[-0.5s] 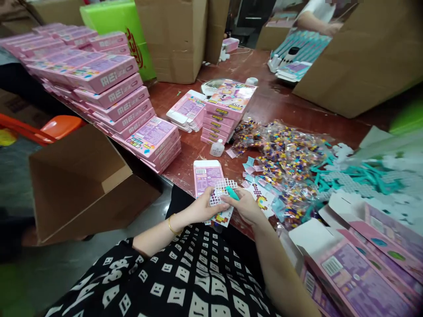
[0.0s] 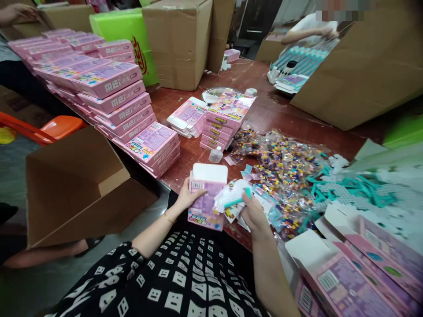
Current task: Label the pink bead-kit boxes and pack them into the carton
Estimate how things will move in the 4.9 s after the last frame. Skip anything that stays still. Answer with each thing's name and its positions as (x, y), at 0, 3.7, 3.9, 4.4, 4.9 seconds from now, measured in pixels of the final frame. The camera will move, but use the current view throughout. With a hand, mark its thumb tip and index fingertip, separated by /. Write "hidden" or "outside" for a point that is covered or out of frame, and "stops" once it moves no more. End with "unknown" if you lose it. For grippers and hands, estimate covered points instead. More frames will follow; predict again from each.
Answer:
pink bead-kit box: (207, 199) (147, 134) stops
pink bead-kit box: (344, 288) hidden hidden outside (298, 277)
left hand: (207, 189)/(199, 180) (136, 161)/(119, 149) (147, 183)/(128, 171) (237, 230)/(246, 229) (303, 265)/(283, 248)

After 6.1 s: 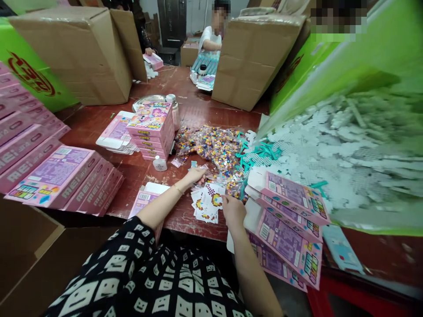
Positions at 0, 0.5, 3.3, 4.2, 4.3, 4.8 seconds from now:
pink bead-kit box: (147, 207) (147, 207) (147, 207) (137, 226) (144, 219) (153, 248)
bundle of bead bag, pegboard, pattern card and teal tool: hidden (206, 193) (187, 186) (175, 204) (178, 183) (152, 209)
left hand: (208, 170)/(205, 180) (195, 182)/(188, 185) (192, 192)/(185, 184) (164, 217)/(154, 198) (153, 213)/(139, 199) (155, 228)/(146, 215)
right hand: (225, 196)/(223, 199) (212, 207)/(214, 188) unknown

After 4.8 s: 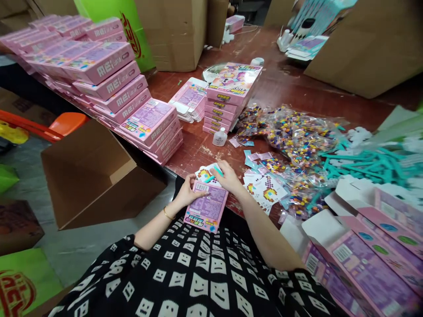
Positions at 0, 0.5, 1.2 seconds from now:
pink bead-kit box: (206, 205) (224, 210) (216, 219)
bundle of bead bag, pegboard, pattern card and teal tool: (209, 174) (228, 176) hidden
left hand: (208, 191)/(199, 178) (224, 185)/(218, 182) (217, 185)/(212, 183)
right hand: (211, 168)/(215, 170) (233, 187)/(235, 177) (224, 187)/(228, 194)

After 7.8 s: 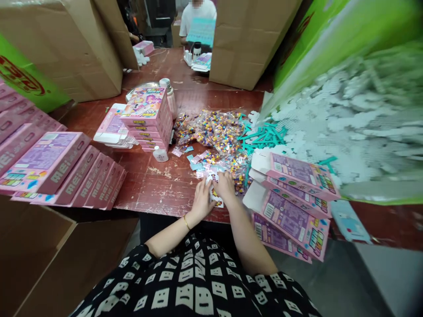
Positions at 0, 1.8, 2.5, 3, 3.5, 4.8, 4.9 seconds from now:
pink bead-kit box: (291, 220) (152, 190) (162, 189) stops
bundle of bead bag, pegboard, pattern card and teal tool: hidden hidden (203, 183) (192, 191) (203, 197) (189, 184) (191, 183)
left hand: (216, 201)/(211, 180) (150, 182)/(144, 181) (211, 188)/(209, 179) (195, 187)/(194, 184) (195, 191)/(199, 190) (193, 187)/(188, 181) (194, 187)/(189, 180)
right hand: (213, 180)/(215, 174) (209, 185)/(205, 182) (210, 179)/(207, 182) (262, 132)/(274, 131) (209, 178)/(208, 173) (222, 176)/(233, 176) (223, 175)/(230, 177)

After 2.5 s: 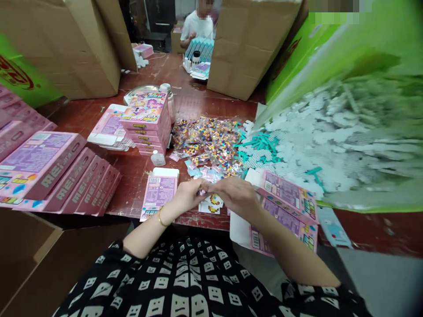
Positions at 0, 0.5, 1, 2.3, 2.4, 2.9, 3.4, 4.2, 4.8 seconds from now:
bundle of bead bag, pegboard, pattern card and teal tool: (204, 190) (191, 198) (203, 204) (188, 190) (190, 189) (186, 190) (183, 191) stops
left hand: (211, 196)/(209, 186) (195, 194)/(193, 191) (195, 198)/(198, 196) (192, 194)/(186, 187) (193, 194)/(187, 186) (191, 196)/(184, 188) (188, 197)/(182, 190) stops
right hand: (212, 187)/(208, 190) (258, 141)/(269, 141) (209, 185)/(207, 179) (220, 182)/(230, 183) (220, 182)/(228, 184) (222, 193)/(213, 174) (217, 180)/(223, 184) (218, 195)/(208, 179) (221, 186)/(222, 185)

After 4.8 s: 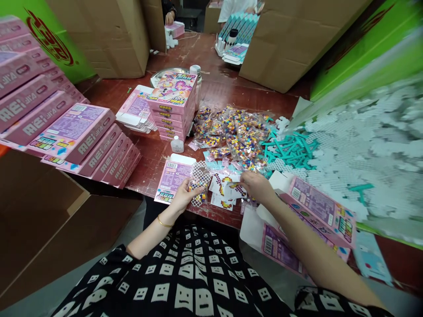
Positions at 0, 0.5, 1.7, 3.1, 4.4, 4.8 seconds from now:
pink bead-kit box: (174, 180) (174, 180) (174, 180) (186, 200) (194, 224) (194, 229)
bundle of bead bag, pegboard, pattern card and teal tool: (200, 182) (209, 187) (212, 175) (212, 175) hidden hidden
left hand: (204, 187)/(198, 179) (207, 188)/(203, 181) (214, 178)/(209, 172) (186, 201)/(177, 181) (188, 200)/(182, 204) (189, 197)/(187, 198)
right hand: (239, 182)/(241, 182) (215, 187)/(221, 193) (269, 158)/(271, 163) (213, 171)/(217, 163) (205, 201)/(206, 205) (203, 202)/(202, 200)

